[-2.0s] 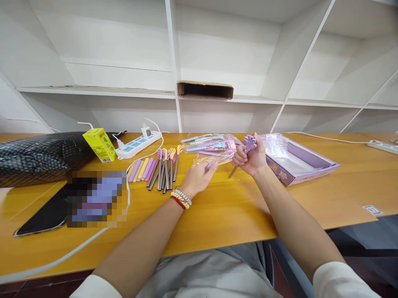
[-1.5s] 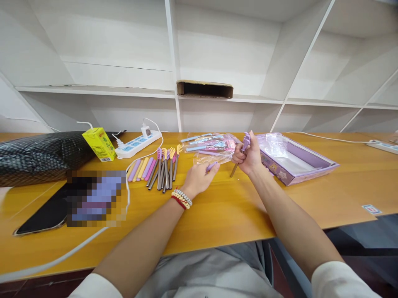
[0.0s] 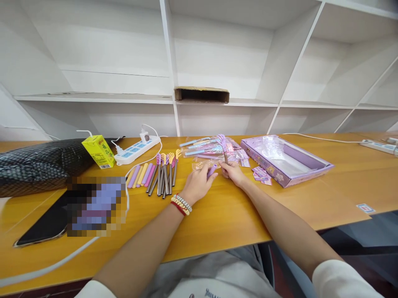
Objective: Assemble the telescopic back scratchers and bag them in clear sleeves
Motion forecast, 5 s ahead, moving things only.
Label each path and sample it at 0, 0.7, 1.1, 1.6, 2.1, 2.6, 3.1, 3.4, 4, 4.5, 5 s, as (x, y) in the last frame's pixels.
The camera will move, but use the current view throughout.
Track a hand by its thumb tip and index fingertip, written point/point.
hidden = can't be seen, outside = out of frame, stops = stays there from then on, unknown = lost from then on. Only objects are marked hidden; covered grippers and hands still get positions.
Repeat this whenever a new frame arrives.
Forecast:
purple back scratcher with metal shaft: (225, 154) (225, 162) (225, 163) (221, 165) (222, 164) (220, 164) (219, 164) (222, 163) (226, 160) (220, 165) (221, 165)
purple handle grip: (211, 171) (210, 168) (211, 170) (210, 168) (209, 167) (178, 171) (148, 175) (131, 178) stops
left hand: (216, 174)/(212, 172) (213, 171)/(208, 177) (216, 174)/(211, 177) (213, 172)/(211, 167) (211, 171)/(211, 169) (161, 157)/(153, 162) (144, 167)/(134, 169) (167, 156)/(165, 158) (215, 178)/(212, 180) (208, 178)/(204, 177) (211, 179)/(207, 179)
right hand: (219, 162)/(226, 171) (219, 161)/(219, 176) (219, 163)/(218, 178) (214, 168)/(221, 175) (216, 166)/(222, 176) (215, 168)/(223, 177) (214, 169)/(223, 176) (216, 166)/(222, 177) (220, 160)/(217, 167) (221, 160)/(222, 163) (221, 163)/(222, 162)

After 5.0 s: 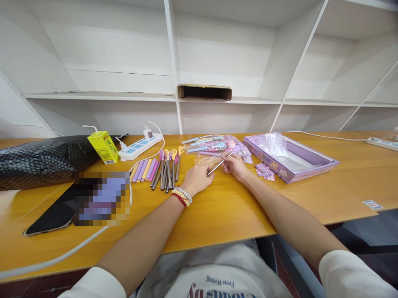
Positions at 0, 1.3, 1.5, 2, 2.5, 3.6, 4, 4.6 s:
purple back scratcher with metal shaft: (223, 161) (223, 161) (222, 160) (223, 159) (222, 163) (234, 152) (227, 159) (203, 161)
left hand: (213, 175)/(209, 175) (212, 174)/(208, 175) (211, 173)/(207, 175) (214, 173)/(210, 174) (216, 180)/(211, 180) (220, 193)/(210, 188) (211, 178)/(209, 174) (205, 166)/(200, 172)
right hand: (223, 158)/(224, 157) (229, 151)/(230, 158) (229, 152)/(228, 155) (225, 154)/(223, 157) (216, 169)/(218, 170) (230, 153)/(230, 156) (222, 161)/(226, 163) (215, 163)/(213, 168)

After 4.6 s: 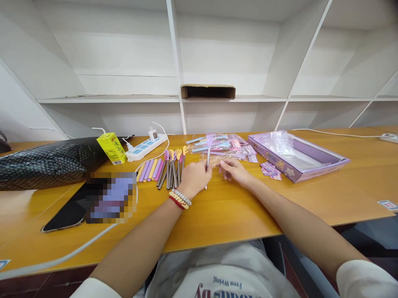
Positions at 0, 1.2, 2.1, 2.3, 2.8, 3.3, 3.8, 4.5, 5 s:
purple back scratcher with metal shaft: (208, 160) (186, 160) (188, 165) stops
clear plastic sleeve: (217, 160) (217, 160) (219, 163) (222, 161) (234, 192) (243, 210) (245, 204) (243, 223) (213, 220)
left hand: (209, 165)/(205, 171) (194, 169)/(191, 170) (204, 171)/(211, 167) (207, 169)/(207, 171) (206, 158)/(205, 161) (215, 171)/(209, 164) (208, 162)/(208, 163) (215, 165)/(212, 160) (216, 174)/(215, 166)
right hand: (220, 162)/(217, 168) (217, 171)/(222, 178) (229, 166)/(227, 158) (235, 167)/(231, 155) (237, 175)/(221, 166) (232, 187)/(225, 190) (225, 171)/(231, 183) (220, 175)/(216, 170) (221, 169)/(221, 169)

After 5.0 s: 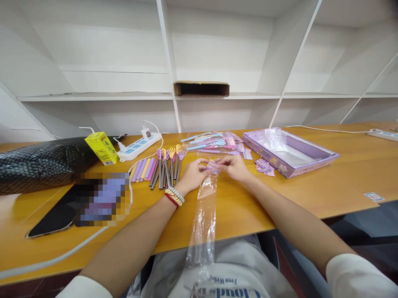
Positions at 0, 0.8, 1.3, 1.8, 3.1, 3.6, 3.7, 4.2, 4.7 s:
clear plastic sleeve: (204, 219) (195, 220) (199, 227) (196, 227) (199, 216) (199, 217) (199, 217) (204, 218) (193, 210)
purple label card: (213, 168) (212, 169) (212, 171) (214, 171) (257, 155) (264, 163) stops
right hand: (216, 167)/(216, 167) (218, 178)/(217, 175) (218, 170)/(215, 168) (221, 167)/(219, 169) (264, 151)/(266, 153) (258, 148)/(265, 150) (249, 145)/(251, 147) (219, 172)/(222, 174) (220, 164)/(221, 159)

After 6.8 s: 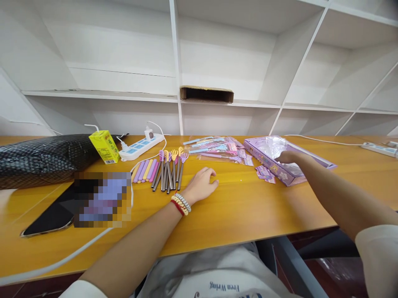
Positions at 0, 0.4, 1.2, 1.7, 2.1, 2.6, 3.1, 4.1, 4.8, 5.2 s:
blue back scratcher: hidden hidden (214, 153) (223, 172) (225, 181) (192, 154) (194, 154) (203, 161) (223, 159) (224, 154)
clear plastic sleeve with pink label: hidden hidden (215, 153) (214, 171) (210, 184) (185, 156) (180, 149) (178, 147) (179, 152) (186, 157)
left hand: (217, 181)/(216, 177) (216, 183)/(216, 180) (203, 161)/(202, 156) (214, 171)/(212, 170) (221, 186)/(216, 187) (197, 155)/(196, 155) (198, 154)/(196, 154) (196, 152)/(195, 154) (162, 144)/(165, 146) (168, 146)/(171, 148)
right hand: (276, 159)/(282, 159) (237, 148)/(235, 146) (235, 147)/(229, 144) (234, 155)/(225, 151) (226, 159)/(216, 152) (215, 173)/(214, 175) (209, 172)/(208, 168) (211, 177)/(212, 177) (232, 163)/(231, 163) unknown

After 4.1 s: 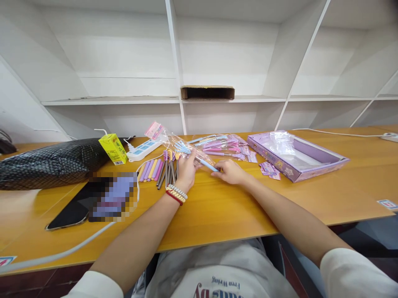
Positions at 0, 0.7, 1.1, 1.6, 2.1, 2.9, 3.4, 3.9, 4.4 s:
blue back scratcher: (198, 158) (221, 156) (221, 150) (220, 138) (217, 158) (211, 161) stops
clear plastic sleeve with pink label: (179, 146) (181, 151) (188, 155) (209, 186) (225, 199) (203, 215) (194, 217) (195, 218) (190, 213)
left hand: (197, 150)/(196, 153) (164, 144)/(167, 145) (170, 146)/(172, 147) (207, 164)/(206, 160) (213, 165)/(213, 171) (218, 178)/(216, 182) (217, 179)/(215, 183) (219, 174)/(220, 176) (216, 174)/(216, 175)
right hand: (213, 174)/(215, 174) (235, 160)/(234, 160) unknown

